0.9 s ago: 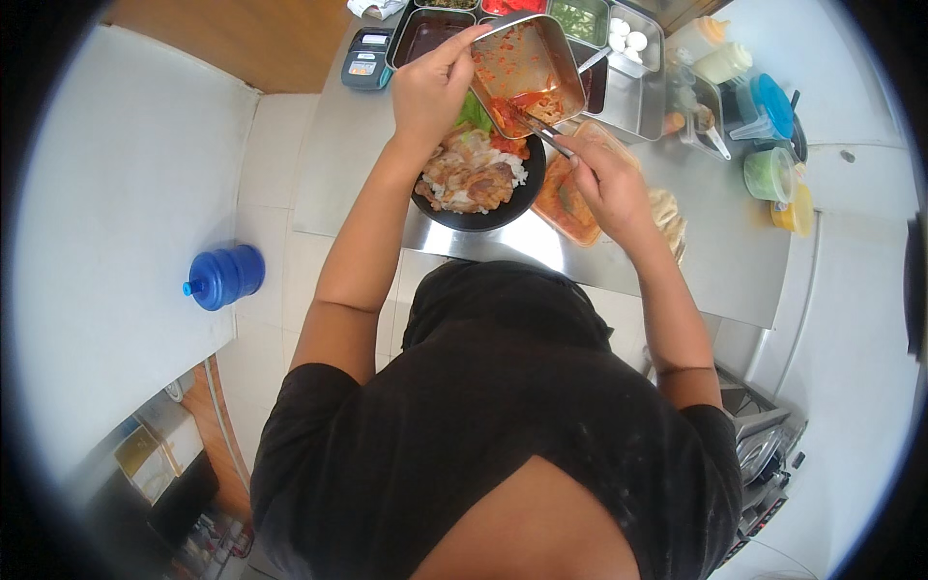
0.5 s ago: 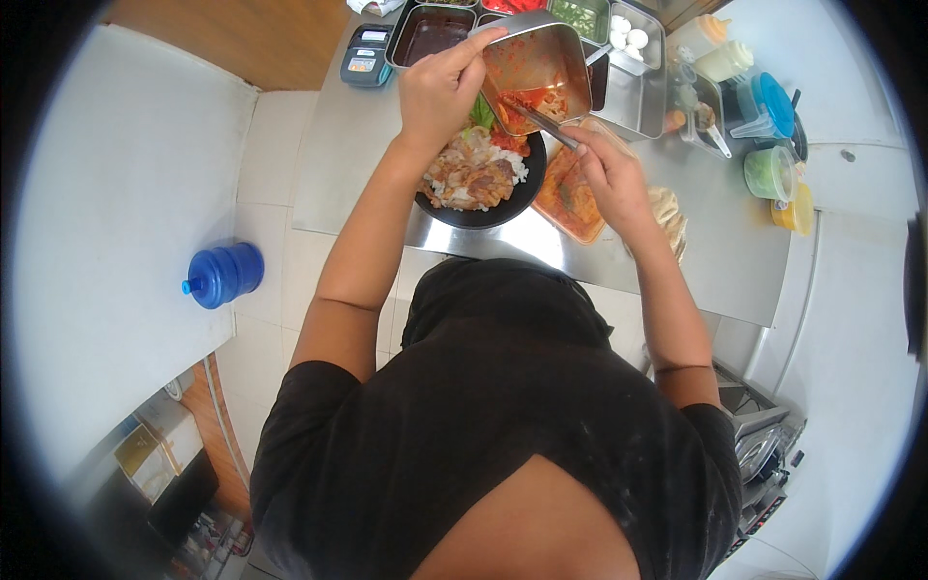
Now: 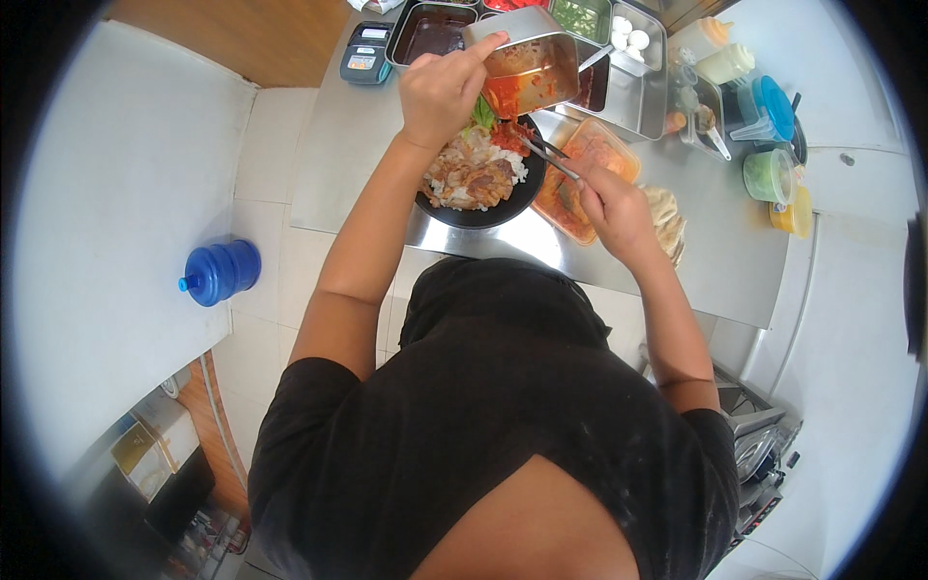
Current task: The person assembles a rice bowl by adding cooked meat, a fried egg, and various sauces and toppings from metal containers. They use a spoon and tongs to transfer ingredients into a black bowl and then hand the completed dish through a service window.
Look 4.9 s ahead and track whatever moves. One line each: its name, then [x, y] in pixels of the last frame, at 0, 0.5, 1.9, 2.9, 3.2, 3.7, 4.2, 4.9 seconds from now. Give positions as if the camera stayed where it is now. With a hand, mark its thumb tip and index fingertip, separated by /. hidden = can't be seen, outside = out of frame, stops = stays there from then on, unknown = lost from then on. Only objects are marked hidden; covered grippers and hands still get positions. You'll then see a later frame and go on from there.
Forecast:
rectangular metal kimchi container: [523, 62] [526, 59] [522, 58] [524, 60] [526, 56] [526, 59] [510, 37] [486, 16]
metal tongs: [548, 154] [543, 124] [553, 128] [563, 119] [548, 136] [549, 87] [550, 109] [544, 152]
left hand: [474, 62]/[505, 39] [473, 55]/[503, 30] [471, 56]/[503, 34] [461, 43]/[484, 18] [469, 47]/[494, 23] [462, 37]/[474, 14] [437, 19]/outside [412, 0]/outside
right hand: [582, 184]/[569, 166] [573, 154]/[560, 135] [582, 164]/[570, 142] [592, 160]/[580, 141] [579, 168]/[566, 149] [581, 129]/[569, 104] [576, 145]/[565, 118] [559, 185]/[553, 161]

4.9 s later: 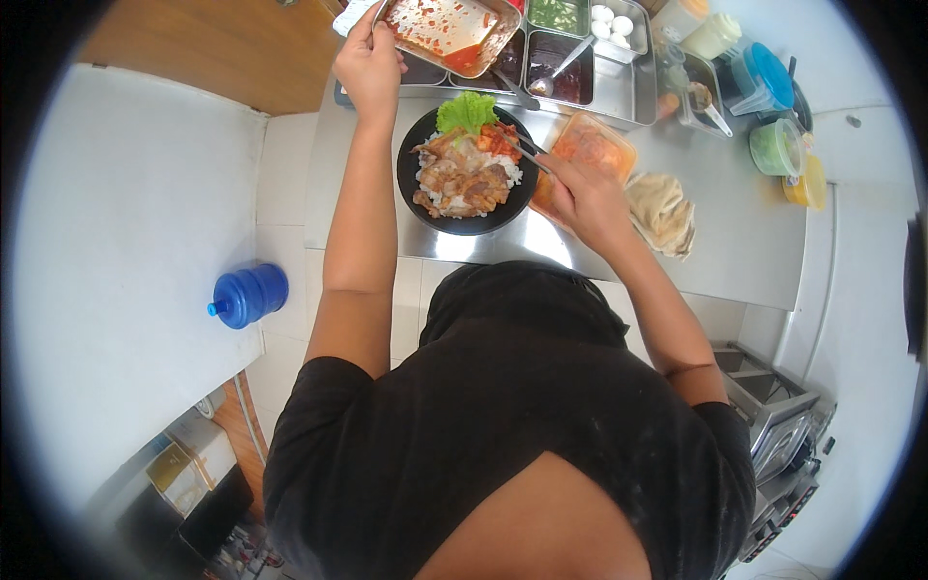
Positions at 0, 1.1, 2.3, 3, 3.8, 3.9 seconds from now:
rectangular metal kimchi container: [450, 29] [622, 83] [614, 81] stops
metal tongs: [529, 152] [646, 101] [600, 84] stops
black bowl of rice and meat: [467, 168] [467, 168] [469, 169] [452, 155] stops
small metal sauce ladle: [512, 87] [512, 87] [512, 87] [529, 79] [512, 75] [509, 75]
left hand: [383, 24]/[382, 7] [613, 50]/[603, 47] [410, 170]/[420, 165] [403, 165]/[413, 168] [397, 158]/[413, 166] [399, 158]/[413, 167]
right hand: [552, 183]/[543, 160] [663, 136]/[660, 124] [668, 90]/[670, 77] [574, 90]/[568, 93] [589, 97]/[578, 97] [593, 98]/[582, 97]

